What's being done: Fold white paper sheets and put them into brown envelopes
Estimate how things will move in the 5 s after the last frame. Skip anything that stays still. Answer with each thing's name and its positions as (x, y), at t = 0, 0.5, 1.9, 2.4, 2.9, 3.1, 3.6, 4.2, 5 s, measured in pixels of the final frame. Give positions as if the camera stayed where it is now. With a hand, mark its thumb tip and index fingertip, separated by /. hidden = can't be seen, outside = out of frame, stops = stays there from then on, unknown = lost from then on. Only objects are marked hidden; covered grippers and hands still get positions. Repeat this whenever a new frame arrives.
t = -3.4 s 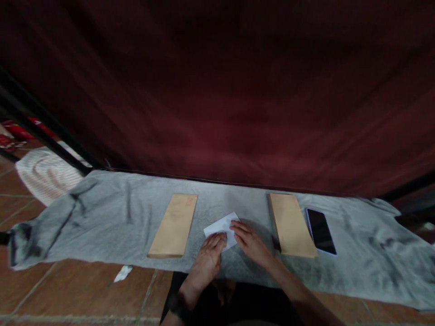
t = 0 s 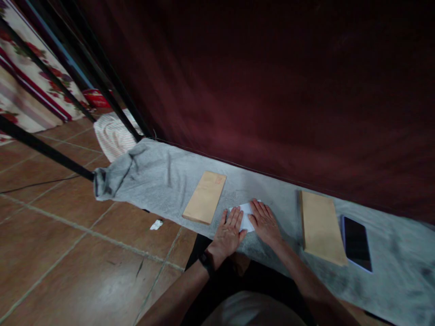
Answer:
brown envelope: (206, 197) (207, 196) (220, 200) (229, 200) (226, 203) (227, 205) (224, 206) stops
left hand: (244, 232)/(244, 214) (201, 208)/(189, 198) (226, 213)/(219, 215) (233, 219)/(232, 216) (240, 230)/(243, 199) (238, 229)/(244, 197) (234, 229)/(241, 196) (232, 228)/(237, 195) (230, 219)/(238, 192)
right hand: (251, 217)/(251, 203) (250, 217)/(251, 203) (242, 213)/(240, 212) (247, 210)/(244, 210) (244, 214)/(242, 212) (244, 215)/(242, 213) (248, 214)/(244, 214) (246, 213)/(248, 214) (247, 210)/(246, 208)

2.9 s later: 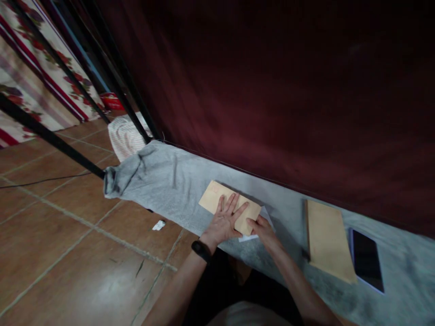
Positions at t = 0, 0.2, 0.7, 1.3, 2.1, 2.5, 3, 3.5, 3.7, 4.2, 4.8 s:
brown envelope: (230, 207) (230, 209) (228, 210) (224, 210) (227, 210) (223, 201) stops
left hand: (242, 236)/(247, 204) (240, 235)/(247, 202) (237, 234)/(245, 201) (234, 233)/(241, 200) (232, 224)/(242, 197) (229, 213)/(236, 188) (228, 210)/(234, 185) (235, 216)/(245, 199) (246, 230)/(255, 219) (251, 244)/(249, 221) (249, 244)/(247, 221)
right hand: (247, 219)/(245, 217) (248, 221)/(246, 219) (251, 220)/(247, 220) (249, 219)/(251, 220) (250, 216)/(249, 213) (260, 211)/(255, 208) (248, 225)/(248, 211) (255, 224)/(258, 210) (255, 223)/(254, 209) (262, 221)/(260, 208) (263, 216)/(263, 212)

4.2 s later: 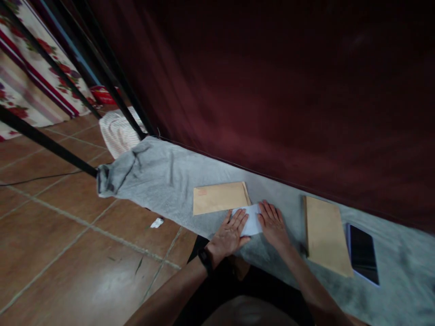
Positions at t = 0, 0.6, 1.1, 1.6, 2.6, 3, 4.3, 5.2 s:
folded white paper sheet: (251, 220) (251, 221) (263, 222) (278, 208) (272, 208) (267, 208) hidden hidden
brown envelope: (221, 197) (221, 197) (221, 197) (221, 197) (224, 207) (229, 207) (234, 209) (233, 211)
left hand: (250, 241)/(248, 218) (248, 241)/(246, 219) (233, 217)/(231, 187) (229, 212)/(233, 184) (230, 219)/(237, 191) (235, 221)/(242, 192) (240, 224)/(248, 196) (242, 228)/(246, 205)
right hand: (261, 218)/(259, 205) (262, 213)/(261, 209) (273, 218)/(269, 218) (288, 210)/(284, 210) (277, 207)/(274, 207) (267, 206)/(263, 209) (260, 214)/(256, 216) (261, 215)/(257, 215)

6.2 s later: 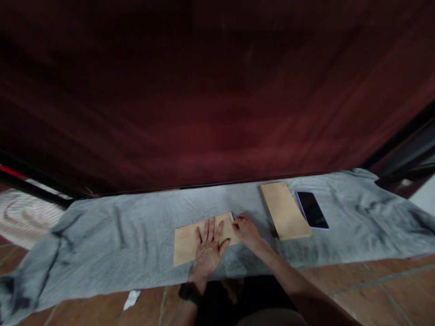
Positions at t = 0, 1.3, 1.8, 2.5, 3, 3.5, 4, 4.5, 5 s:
brown envelope: (206, 238) (207, 237) (222, 221) (223, 223) (225, 224) (224, 224) (224, 223) (223, 223) (224, 227)
left hand: (225, 242)/(221, 223) (235, 251)/(240, 235) (234, 253)/(238, 238) (235, 254)/(232, 237) (231, 254)/(229, 239) (224, 256)/(232, 242) (226, 258)/(233, 243) (236, 227)/(231, 213) (231, 212)/(225, 200)
right hand: (235, 225)/(232, 228) (233, 216)/(229, 216) (245, 233)/(249, 232) (247, 238)/(249, 236) (250, 242)/(247, 233) (242, 247)/(234, 240) (240, 243)/(233, 240) (238, 244)/(232, 228) (240, 259)/(231, 243)

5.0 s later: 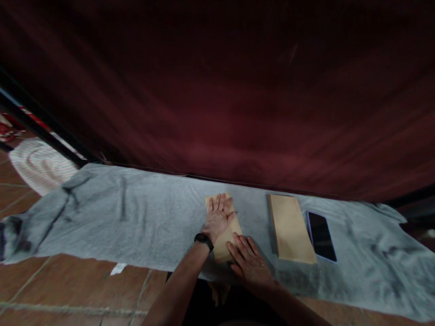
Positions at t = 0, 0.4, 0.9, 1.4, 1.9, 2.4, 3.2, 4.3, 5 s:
left hand: (233, 213)/(231, 199) (228, 237)/(234, 223) (229, 267)/(235, 246) (227, 267)/(233, 253) (219, 268)/(232, 255) (216, 266)/(228, 255) (223, 263)/(229, 252) (237, 220)/(236, 206) (238, 253)/(242, 235)
right hand: (234, 264)/(228, 246) (235, 267)/(228, 250) (239, 271)/(232, 253) (245, 273)/(238, 254) (239, 273)/(231, 259) (243, 268)/(235, 257) (239, 268)/(230, 255) (240, 266)/(229, 254) (248, 269)/(234, 261)

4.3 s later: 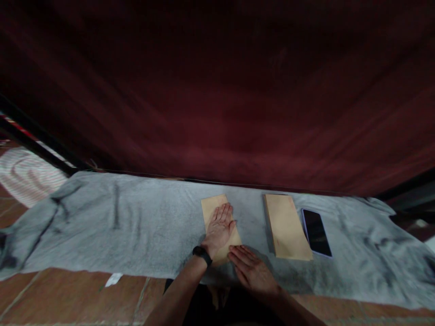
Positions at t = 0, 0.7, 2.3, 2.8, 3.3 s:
brown envelope: (220, 227) (221, 228) (221, 225) (217, 218) (234, 223)
left hand: (233, 222)/(232, 208) (235, 255)/(238, 236) (214, 253)/(208, 246) (233, 241)/(227, 249) (231, 254)/(235, 238)
right hand: (237, 268)/(227, 256) (246, 270)/(231, 263) (239, 266)/(237, 244) (235, 246)/(228, 232) (241, 260)/(237, 262)

